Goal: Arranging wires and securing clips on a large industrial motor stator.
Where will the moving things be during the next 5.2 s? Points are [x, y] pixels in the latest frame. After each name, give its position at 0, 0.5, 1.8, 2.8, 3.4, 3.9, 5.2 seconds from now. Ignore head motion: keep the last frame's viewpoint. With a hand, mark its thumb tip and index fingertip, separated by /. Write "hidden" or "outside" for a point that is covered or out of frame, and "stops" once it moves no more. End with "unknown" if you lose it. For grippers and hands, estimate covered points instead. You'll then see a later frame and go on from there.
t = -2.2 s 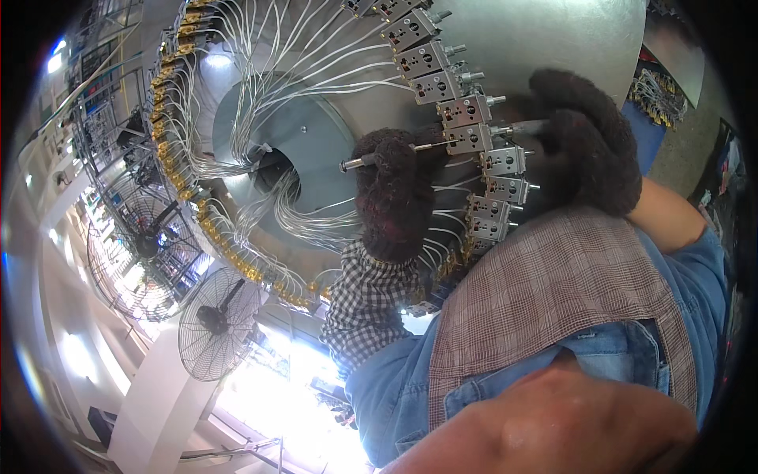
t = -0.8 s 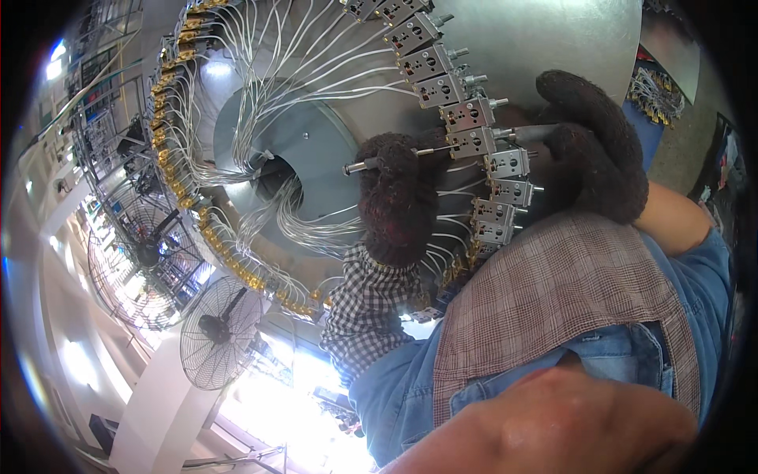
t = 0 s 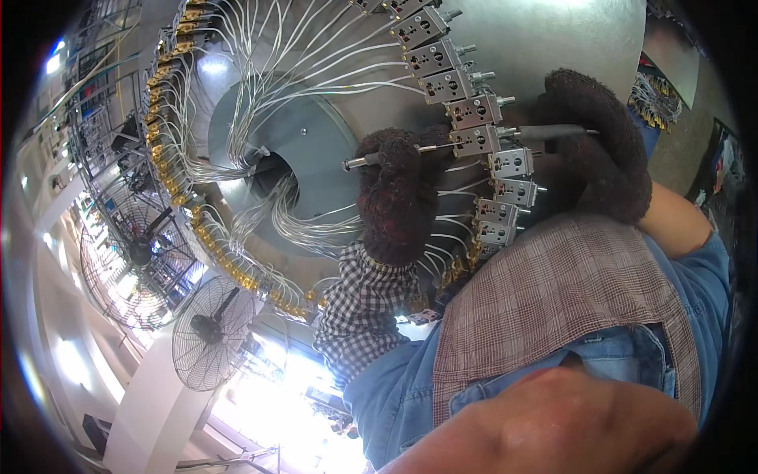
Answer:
thin metal screwdriver: [392, 155] [394, 157] [395, 158] [420, 192] [422, 184] [425, 181] [418, 178]
gray-handled adjusting tool: [547, 132] [549, 127] [550, 129] [570, 156] [567, 156] stops
left hand: [419, 158]/[403, 132] [433, 155]/[420, 142] [430, 166]/[411, 136] [439, 180]/[442, 172] [421, 169]/[436, 160] [435, 166]/[437, 153] [434, 167]/[440, 156]
right hand: [584, 133]/[555, 92] [550, 149]/[554, 95] [574, 118]/[549, 83] [586, 152]/[564, 117] [584, 150]/[560, 116] [581, 160]/[568, 113] [580, 150]/[557, 115]

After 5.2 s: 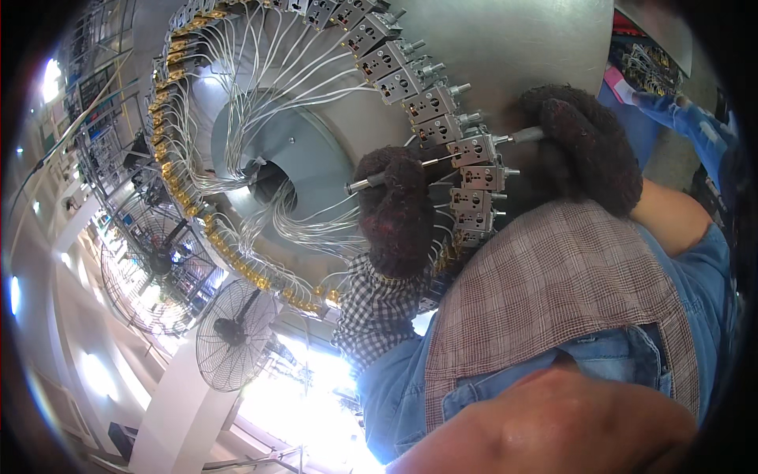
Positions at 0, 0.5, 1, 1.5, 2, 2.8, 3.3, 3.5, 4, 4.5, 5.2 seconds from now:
left hand: [409, 162]/[414, 151] [401, 163]/[402, 151] [408, 165]/[404, 149] [425, 165]/[417, 156] [442, 170]/[420, 150] [417, 162]/[416, 156] [419, 169]/[429, 159] [419, 162]/[428, 157] [424, 170]/[418, 152] [426, 169]/[423, 159] [421, 166]/[410, 142]
right hand: [556, 128]/[529, 95] [552, 104]/[522, 102] [561, 115]/[527, 90] [547, 122]/[528, 101] [554, 125]/[528, 102] [564, 112]/[532, 90] [563, 112]/[535, 83] [553, 130]/[534, 103] [550, 113]/[526, 100] [542, 136]/[527, 106] [554, 112]/[523, 100]

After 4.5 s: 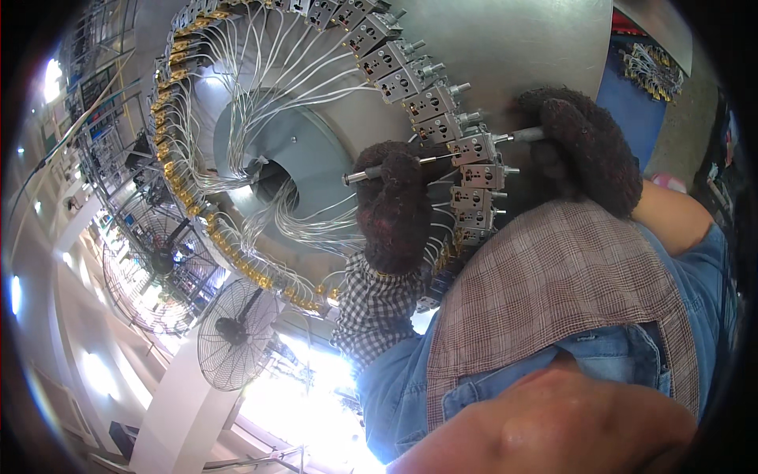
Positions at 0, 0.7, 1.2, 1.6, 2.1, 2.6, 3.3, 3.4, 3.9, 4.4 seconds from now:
left hand: [427, 168]/[424, 158] [422, 165]/[411, 141] [424, 169]/[426, 156] [420, 165]/[419, 151] [422, 164]/[414, 154] [417, 163]/[421, 150] [431, 165]/[428, 159] [430, 166]/[425, 157] [417, 165]/[413, 150] [391, 159]/[409, 150]
right hand: [542, 135]/[527, 105] [554, 111]/[523, 99] [560, 116]/[534, 90] [553, 125]/[528, 104] [557, 112]/[529, 99] [557, 129]/[531, 97] [544, 125]/[527, 109] [549, 114]/[524, 103] [553, 125]/[526, 93] [554, 136]/[531, 95]

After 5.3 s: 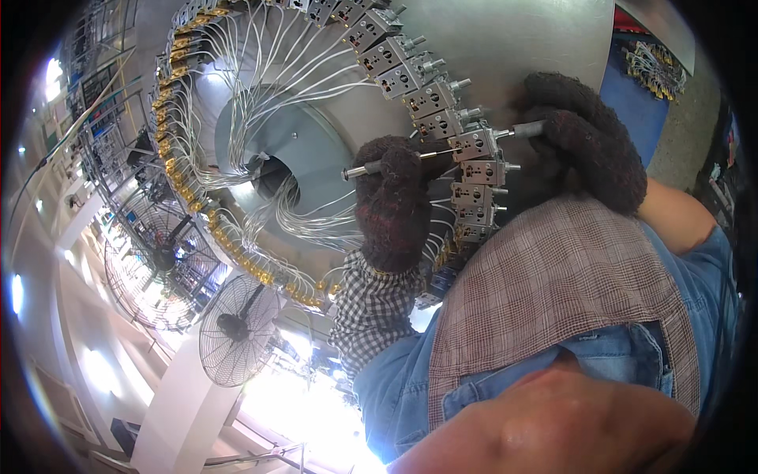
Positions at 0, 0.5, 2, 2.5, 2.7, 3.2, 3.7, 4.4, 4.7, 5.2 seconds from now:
thin metal screwdriver: [392, 162] [391, 163] [362, 179] [275, 97] [243, 89] [214, 59] [238, 37] [243, 40] [248, 41] [241, 43]
gray-handled adjusting tool: [542, 128] [535, 129] [385, 92] [252, 13] [213, 10] outside outside outside stops
left hand: [438, 164]/[427, 151] [399, 153]/[401, 146] [359, 158]/[345, 154] [281, 88]/[278, 92] [255, 85]/[252, 82] [207, 53]/[212, 44] [236, 34]/[240, 22] [232, 35]/[255, 20] [234, 38]/[257, 23] [233, 40]/[248, 27]
right hand: [560, 116]/[531, 94] [544, 120]/[520, 116] [405, 91]/[358, 80] [265, 6]/[229, 14] [214, 11]/[202, 18] outside outside outside outside outside

